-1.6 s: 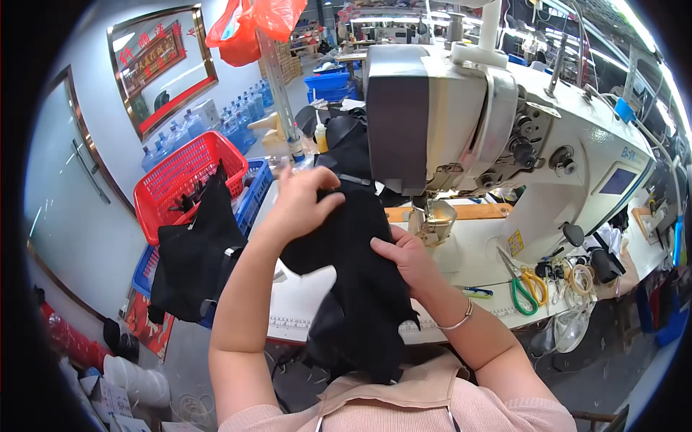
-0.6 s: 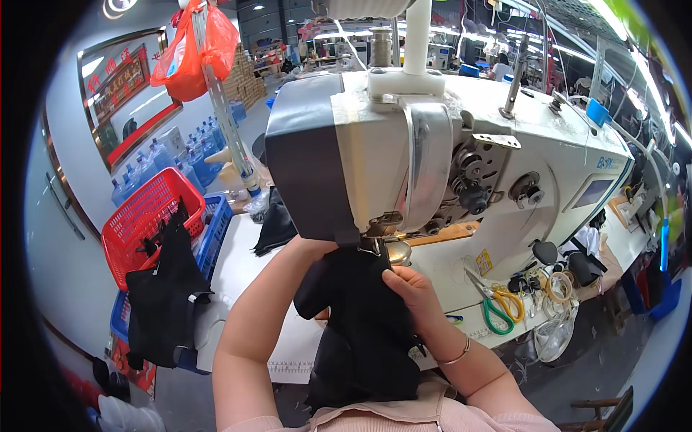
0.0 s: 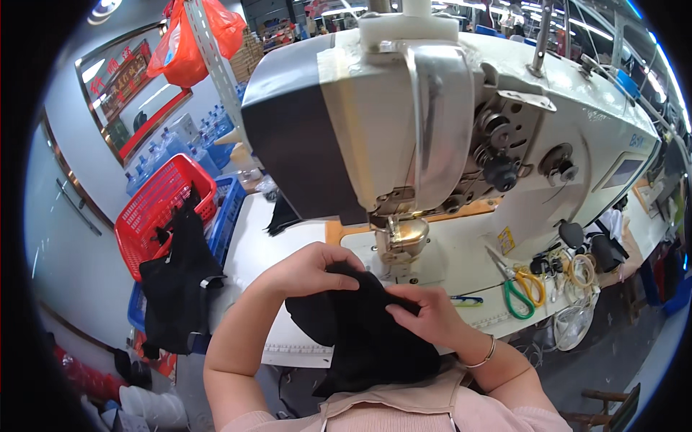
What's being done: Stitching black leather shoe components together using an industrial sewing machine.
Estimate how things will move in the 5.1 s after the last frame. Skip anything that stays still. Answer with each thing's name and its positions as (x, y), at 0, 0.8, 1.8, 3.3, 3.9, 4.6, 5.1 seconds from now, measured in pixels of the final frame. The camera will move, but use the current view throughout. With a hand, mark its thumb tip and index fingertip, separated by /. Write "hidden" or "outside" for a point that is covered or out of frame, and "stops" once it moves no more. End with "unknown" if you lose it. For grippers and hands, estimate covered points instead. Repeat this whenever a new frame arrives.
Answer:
black leather shoe upper: (368, 329) (324, 282) (348, 295) (365, 296) (347, 284) (342, 284) (345, 273)
left hand: (356, 286)/(360, 275) (234, 260)/(234, 254) (377, 263)/(372, 250) (376, 240)/(375, 220) (374, 334)/(389, 322) (378, 340)/(394, 331) (376, 325)/(392, 315)
right hand: (389, 312)/(383, 293) (401, 348)/(384, 304) (398, 280)/(393, 270) (405, 260)/(399, 257) (397, 286)/(391, 284) (406, 290)/(398, 285) (407, 282)/(401, 279)

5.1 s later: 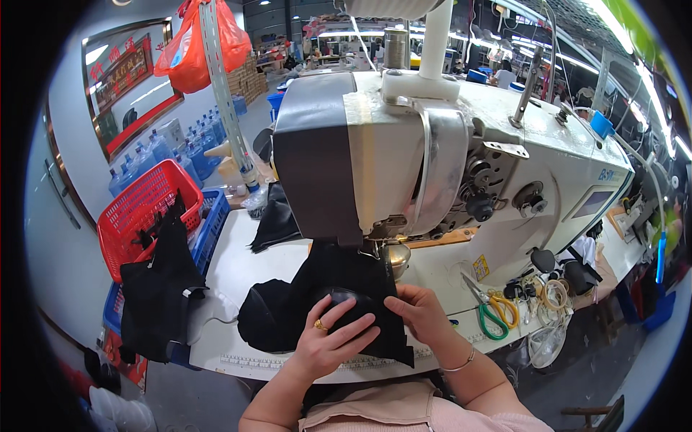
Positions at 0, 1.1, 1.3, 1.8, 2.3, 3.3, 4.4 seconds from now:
black leather shoe upper: (330, 289) (324, 276) (327, 271) (322, 273) (313, 272) (298, 269) (295, 268)
left hand: (358, 341)/(374, 331) (345, 314)/(364, 305) (340, 302)/(363, 295) (340, 283)/(361, 273) (364, 303)/(376, 297) (361, 276)/(377, 273) (353, 262)/(368, 259)
right hand: (388, 301)/(382, 298) (403, 272)/(391, 258) (407, 271)/(390, 258) (407, 271)/(392, 257) (406, 271)/(392, 256) (406, 278)/(396, 268) (403, 270)/(395, 262)

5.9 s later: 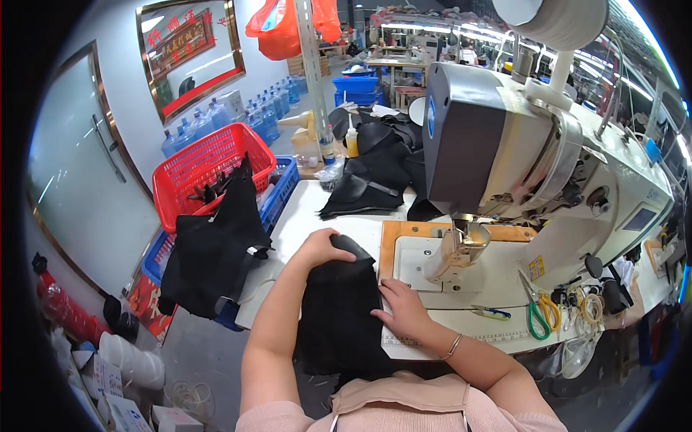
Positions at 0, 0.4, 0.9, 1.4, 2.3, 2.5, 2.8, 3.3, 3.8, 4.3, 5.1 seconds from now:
black leather shoe upper: (341, 308) (364, 288) (381, 309) (394, 294) (427, 287) (423, 293) (421, 297) (432, 292) (433, 284) (431, 282) (433, 275)
left hand: (352, 259)/(337, 229) (334, 241)/(325, 238) (352, 279)/(351, 252) (396, 241)/(394, 218) (442, 217)/(444, 195) (440, 234)/(438, 212) (441, 248)/(432, 232) (448, 222)/(450, 196) (460, 192)/(464, 171) (453, 197)/(456, 175) (447, 345)/(451, 293)
right hand: (374, 314)/(381, 286) (383, 282)/(375, 277) (398, 286)/(389, 280) (414, 269)/(403, 264) (446, 266)/(443, 253) (445, 280)/(453, 252) (442, 292)/(452, 262) (456, 264)/(447, 256) (453, 257)/(445, 258) (453, 257)/(447, 259) (439, 324)/(436, 318)

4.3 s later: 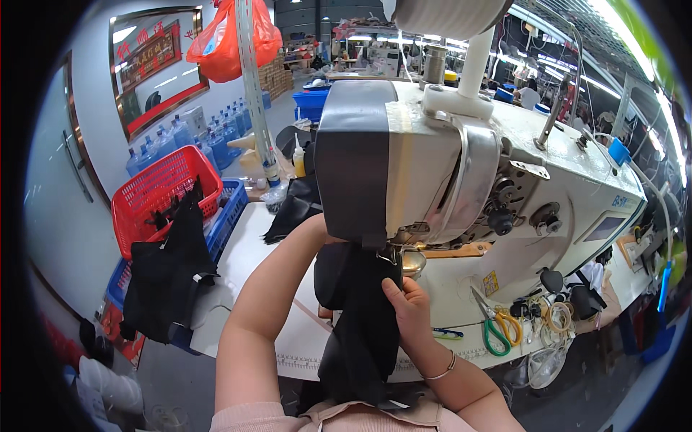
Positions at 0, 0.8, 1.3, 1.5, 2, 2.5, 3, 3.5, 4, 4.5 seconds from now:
black leather shoe upper: (365, 308) (368, 301) (360, 310) (357, 316) (361, 301) (346, 292) (349, 297) (360, 308) (362, 311) (367, 302)
left hand: (383, 220)/(388, 196) (385, 372)/(379, 322) (303, 398)/(323, 366) outside/(377, 395) (340, 343)/(358, 328) (336, 342)/(338, 328) (341, 348)/(343, 328) (352, 355)/(369, 342) (369, 358)/(384, 347) (370, 355)/(380, 348)
right hand: (387, 282)/(382, 284) (381, 348)/(380, 341) (373, 352)/(375, 359) (374, 349)/(387, 361) (376, 340)/(375, 334) (363, 338)/(355, 317) (350, 354)/(363, 332) (379, 354)/(388, 339) (395, 352)/(391, 337) (388, 351)/(383, 346)

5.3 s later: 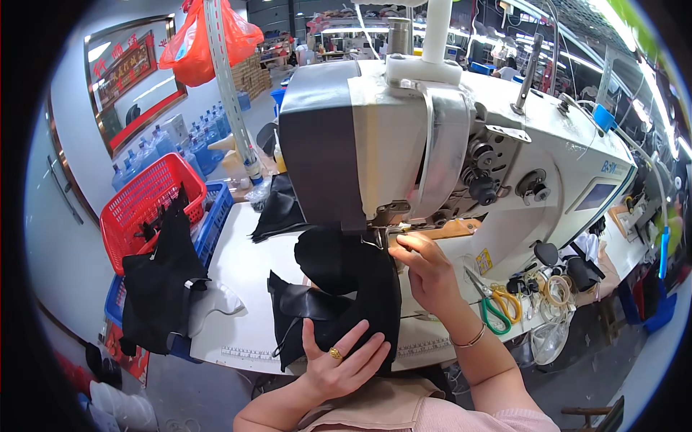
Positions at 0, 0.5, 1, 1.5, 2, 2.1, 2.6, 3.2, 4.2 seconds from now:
black leather shoe upper: (357, 297) (352, 294) (348, 277) (340, 263) (336, 261) (335, 256) (333, 257) stops
left hand: (372, 353)/(383, 347) (370, 338)/(377, 330) (367, 314)/(376, 307) (363, 293)/(373, 284) (361, 290)/(373, 283) (357, 284)/(373, 278) (353, 287)/(372, 273) (353, 287)/(369, 278) (369, 290)/(377, 284)
right hand: (413, 262)/(398, 249) (414, 264)/(397, 251) (414, 264)/(396, 250) (413, 265)/(399, 252) (386, 288)/(376, 289) (387, 282)/(376, 283) (384, 283)/(371, 271) (388, 274)/(374, 272) (391, 281)/(381, 283)

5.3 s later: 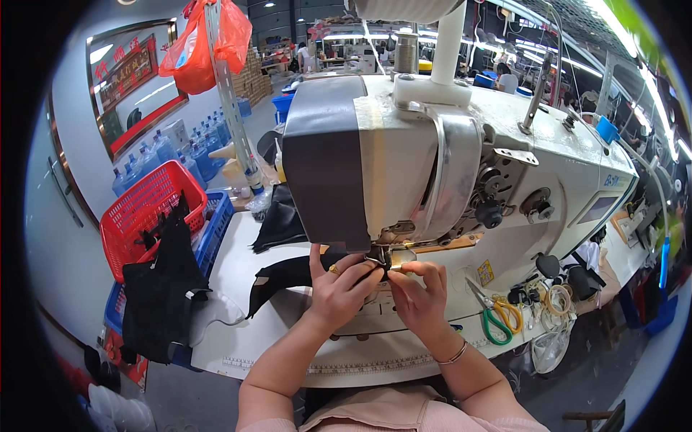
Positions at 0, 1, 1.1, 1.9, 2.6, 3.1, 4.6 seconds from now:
black leather shoe upper: (308, 270) (323, 267) (323, 267) (316, 178) (327, 195) (338, 168) (307, 180)
left hand: (369, 276)/(378, 274) (339, 252)/(339, 243) (337, 248)/(338, 243) (308, 192)/(314, 187) (277, 210)/(285, 221) (342, 221)/(338, 222) (161, 258)/(153, 250)
right hand: (396, 282)/(394, 272) (411, 333)/(411, 327) (413, 339)/(412, 332) (424, 357)/(425, 349) (384, 192)/(395, 187) (405, 130)/(407, 122) (451, 326)/(446, 323)

